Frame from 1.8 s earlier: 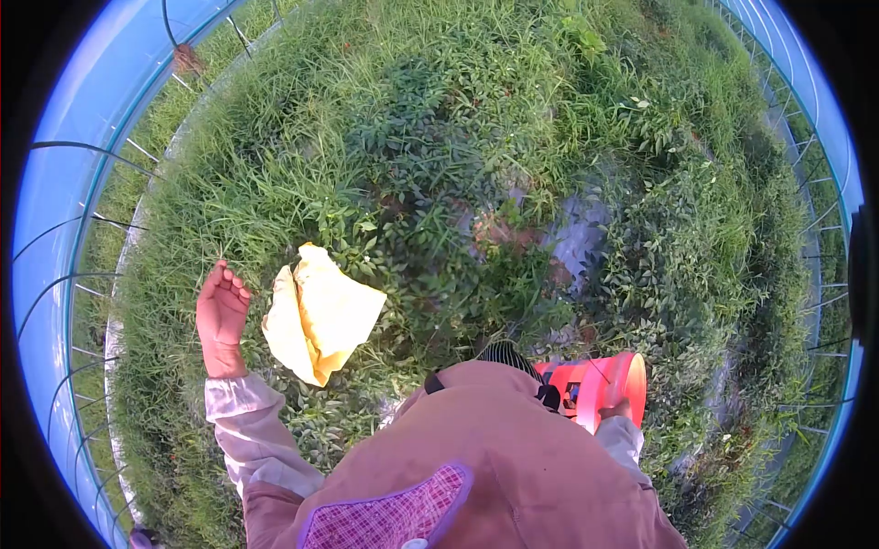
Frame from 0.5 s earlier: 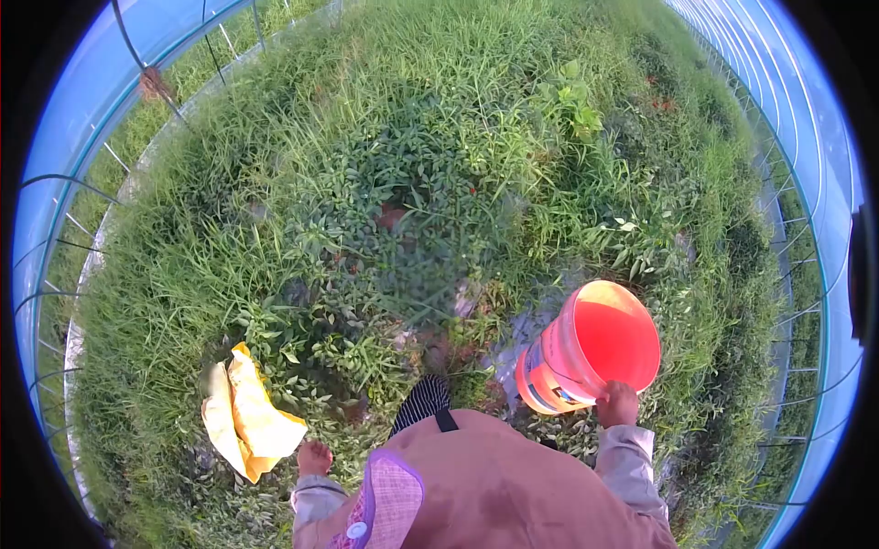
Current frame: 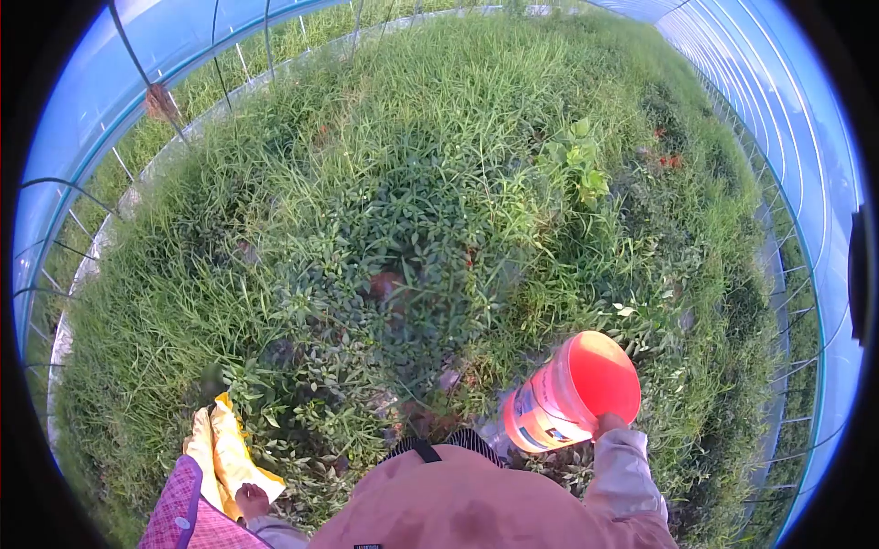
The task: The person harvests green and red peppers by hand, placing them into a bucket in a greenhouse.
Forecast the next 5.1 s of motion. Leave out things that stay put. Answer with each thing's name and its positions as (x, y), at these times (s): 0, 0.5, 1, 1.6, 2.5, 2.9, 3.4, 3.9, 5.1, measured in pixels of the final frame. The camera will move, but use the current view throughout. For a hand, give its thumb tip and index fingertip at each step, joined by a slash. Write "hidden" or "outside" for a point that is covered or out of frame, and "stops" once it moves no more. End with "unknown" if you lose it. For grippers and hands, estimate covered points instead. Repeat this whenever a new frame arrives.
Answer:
red-orange plastic bucket: (574, 393) (591, 337) (548, 278) (534, 302) (515, 312) stops
left hand: (240, 485)/(240, 483) (280, 352)/(283, 350) (385, 395)/(387, 393) (436, 317)/(432, 302) (409, 337)/(409, 335) (405, 339)/(407, 338) (411, 338)/(407, 333) (448, 330)/(438, 323) (458, 319)/(453, 316)
right hand: (594, 424)/(591, 415) (603, 374)/(601, 372) (575, 311)/(572, 310) (561, 326)/(556, 325) (452, 332)/(451, 333) (451, 339)/(443, 338) (441, 313)/(436, 319) (451, 297)/(442, 304) (466, 321)/(462, 306)

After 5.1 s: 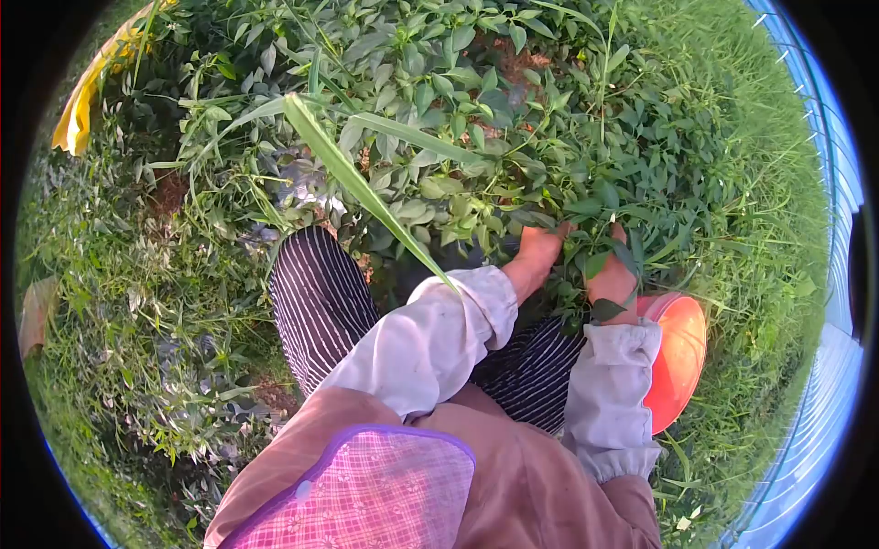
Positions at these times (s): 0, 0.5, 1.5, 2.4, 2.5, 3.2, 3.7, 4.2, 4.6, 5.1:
handful of green peppers: hidden hidden hidden hidden hidden (537, 175) (491, 265) (477, 357) (521, 280) (512, 276)
left hand: (574, 225)/(568, 213) (532, 271)/(512, 219) (465, 326)/(475, 311) (431, 214)/(434, 194) (425, 205)/(426, 188) (410, 189)/(412, 167) (401, 203)/(387, 193) (462, 211)/(468, 206) (472, 171)/(495, 189) (466, 174)/(480, 187)
right hand: (589, 245)/(617, 217) (657, 263)/(652, 231) (650, 335)/(636, 318) (482, 218)/(479, 214) (495, 207)/(498, 207) (523, 177)/(522, 168) (467, 270)/(471, 268) (456, 333)/(456, 357) (509, 267)/(506, 256) (485, 246)/(490, 225)

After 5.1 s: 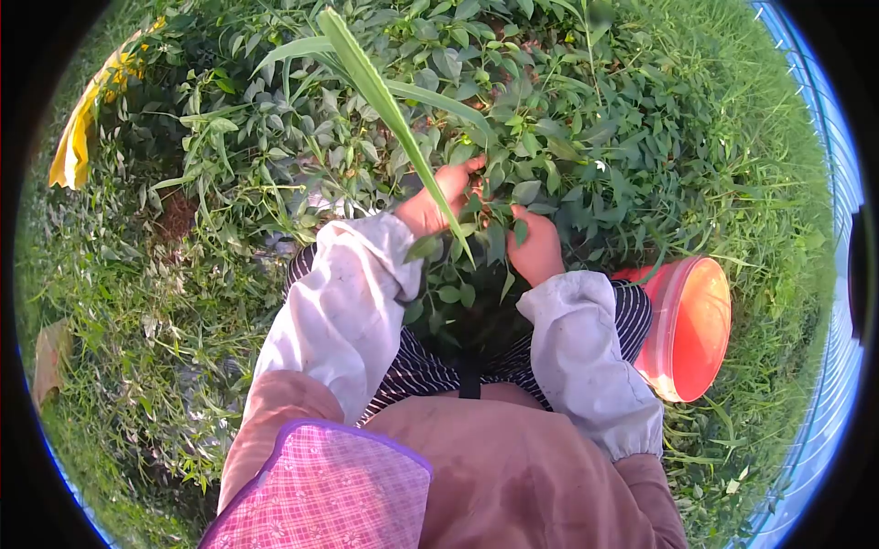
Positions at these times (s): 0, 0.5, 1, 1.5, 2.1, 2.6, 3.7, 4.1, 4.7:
handful of green peppers: (540, 254) (530, 251) (520, 248) (562, 212) (525, 245) (694, 329) hidden hidden hidden
handful of green peppers: hidden hidden hidden hidden hidden hidden (543, 232) (471, 244) (498, 286)
left hand: (481, 159)/(496, 171) (477, 145)/(488, 156) (497, 171)/(507, 177) (485, 176)/(494, 180) (494, 197)/(497, 202) (473, 145)/(485, 152) (465, 144)/(482, 144) (444, 146)/(465, 148) (484, 169)/(488, 170)
right hand: (509, 228)/(511, 207) (517, 192)/(518, 187) (513, 221)/(503, 226) (568, 179)/(552, 192) (515, 222)/(507, 224) (711, 307)/(733, 293) (532, 215)/(519, 206) (460, 251)/(456, 242) (492, 257)/(480, 286)

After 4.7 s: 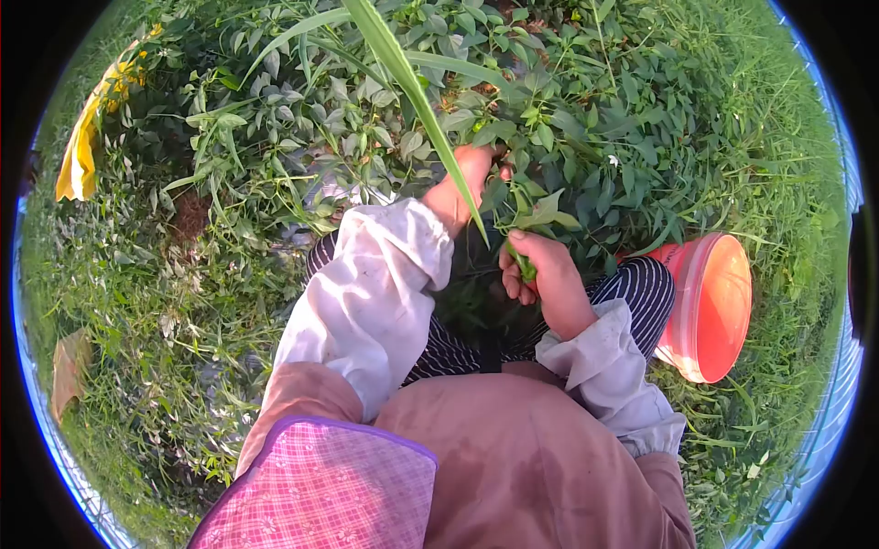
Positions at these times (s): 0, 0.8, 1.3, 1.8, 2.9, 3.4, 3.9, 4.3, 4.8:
handful of green peppers: (523, 265) hidden hidden (566, 341) (580, 188) (544, 226) (647, 282) hidden hidden
left hand: (502, 148)/(506, 149) (530, 188)/(527, 183) (527, 197)/(524, 190) (531, 203)/(525, 193) (526, 172)/(526, 168) (539, 185)/(542, 181) (546, 178)/(539, 177) (563, 194)/(564, 182) (568, 196)/(557, 164)
right hand: (516, 236)/(506, 266) (542, 283)/(524, 275) (542, 287)/(538, 282) (538, 318)/(516, 317) (578, 150)/(562, 158) (545, 204)/(552, 204) (663, 262)/(651, 251) (659, 252)/(665, 230) (653, 184)/(628, 180)

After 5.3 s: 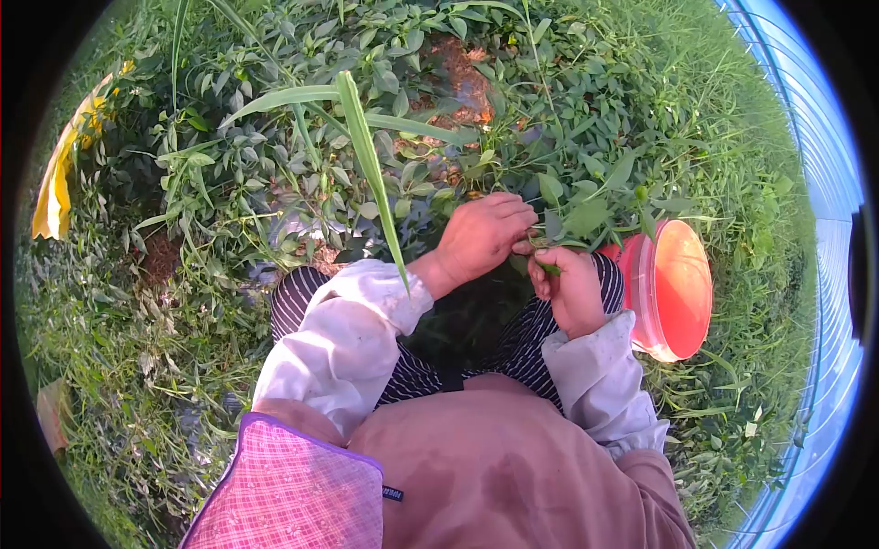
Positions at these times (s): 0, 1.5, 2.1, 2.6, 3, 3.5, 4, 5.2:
handful of green peppers: (548, 266) hidden hidden hidden hidden hidden (439, 298) (361, 217)
left hand: (522, 235)/(534, 217) (457, 257)/(461, 258) (442, 224)/(411, 215) (465, 215)/(449, 198) (412, 189)/(430, 179) (443, 208)/(457, 191) (462, 195)/(445, 186) (351, 173)/(350, 161)
right hand: (543, 255)/(523, 243) (508, 204)/(495, 197) (502, 227)/(491, 226) (461, 203)/(447, 197) (526, 280)/(502, 273) (441, 232)/(456, 213) (418, 276)/(410, 269) (339, 191)/(353, 191)

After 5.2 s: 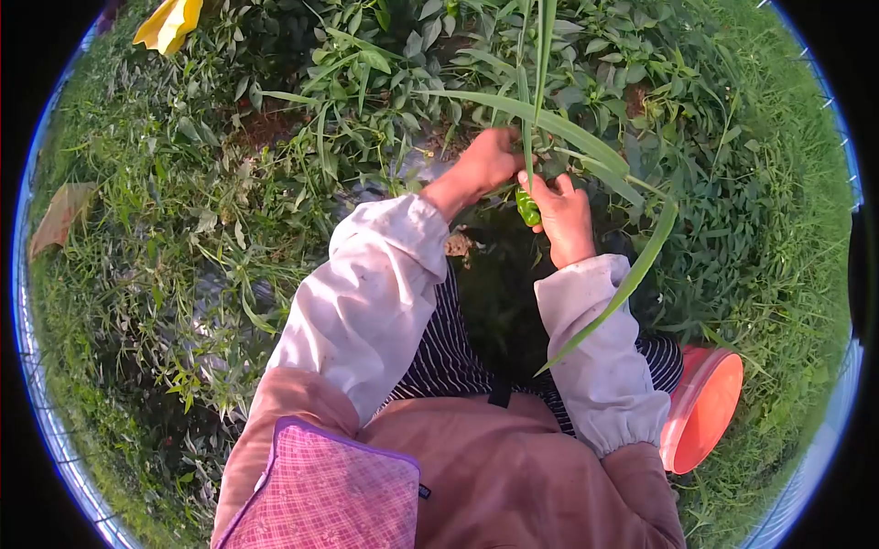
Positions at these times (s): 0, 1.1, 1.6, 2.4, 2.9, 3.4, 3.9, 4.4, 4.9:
handful of green peppers: (527, 207) (578, 258) (715, 400) hidden hidden hidden hidden hidden hidden
handful of green peppers: hidden hidden hidden (562, 186) (531, 185) (570, 199) (598, 241) (622, 283) (702, 268)
left hand: (536, 161)/(535, 147) (516, 123)/(519, 113) (543, 185)/(539, 188) (543, 143)/(557, 152) (536, 131)/(542, 136) (550, 135)/(552, 146) (521, 104)/(530, 114) (484, 126)/(487, 124) (480, 116)/(483, 109)
right hand: (524, 173)/(529, 179) (589, 227)/(563, 227) (734, 398)/(747, 393) (565, 196)/(559, 190) (533, 152)/(532, 167) (565, 173)/(556, 177) (525, 306)/(528, 292) (622, 262)/(613, 247) (714, 250)/(711, 227)

